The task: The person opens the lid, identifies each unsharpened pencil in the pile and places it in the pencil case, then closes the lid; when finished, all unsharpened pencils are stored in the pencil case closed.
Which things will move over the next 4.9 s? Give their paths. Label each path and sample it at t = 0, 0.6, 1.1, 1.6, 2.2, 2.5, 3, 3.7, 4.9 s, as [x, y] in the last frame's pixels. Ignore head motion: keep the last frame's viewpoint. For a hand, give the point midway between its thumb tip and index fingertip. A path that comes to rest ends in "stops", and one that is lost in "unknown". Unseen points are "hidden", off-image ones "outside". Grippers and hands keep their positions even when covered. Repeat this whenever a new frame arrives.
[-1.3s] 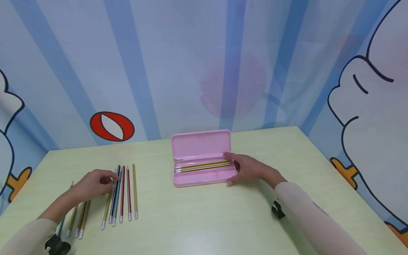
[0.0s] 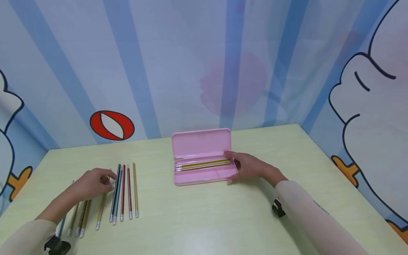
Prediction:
dark blue striped pencil: [115, 193] [113, 194] [112, 194] [113, 193] [113, 192] [113, 192] [112, 192] [110, 183] [135, 176]
left hand: [123, 180] [124, 182] [122, 181] [125, 183] [126, 183] [125, 183] [124, 182] [122, 172] [146, 168]

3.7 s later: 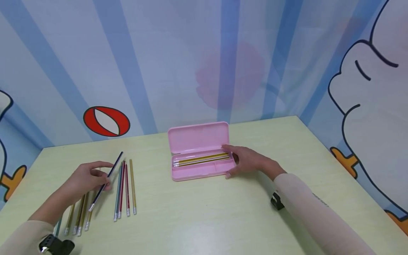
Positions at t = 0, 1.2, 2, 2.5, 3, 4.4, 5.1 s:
dark blue striped pencil: [106, 181] [132, 173] [152, 164] [174, 163] [187, 161] [201, 155] [200, 157]
left hand: [118, 169] [143, 165] [162, 158] [181, 159] [193, 158] [204, 155] [201, 150]

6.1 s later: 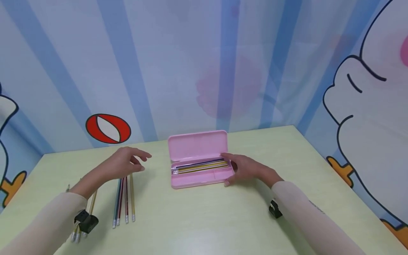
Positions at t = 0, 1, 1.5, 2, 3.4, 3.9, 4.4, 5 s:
yellow unsharpened pencil: [132, 194] [132, 194] [132, 194] [132, 194] [139, 189] [140, 189] stops

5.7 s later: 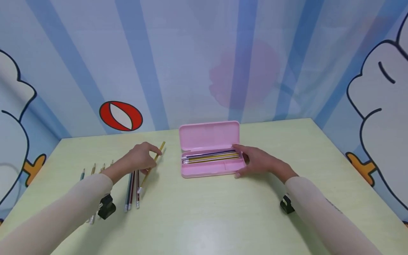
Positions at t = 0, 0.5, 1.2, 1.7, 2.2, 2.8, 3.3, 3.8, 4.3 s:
yellow unsharpened pencil: [152, 166] [151, 156] [155, 155] [169, 156] [183, 157] [209, 158] [210, 158] stops
left hand: [161, 158] [162, 151] [165, 151] [177, 152] [191, 154] [209, 156] [216, 157] [213, 154] [192, 149]

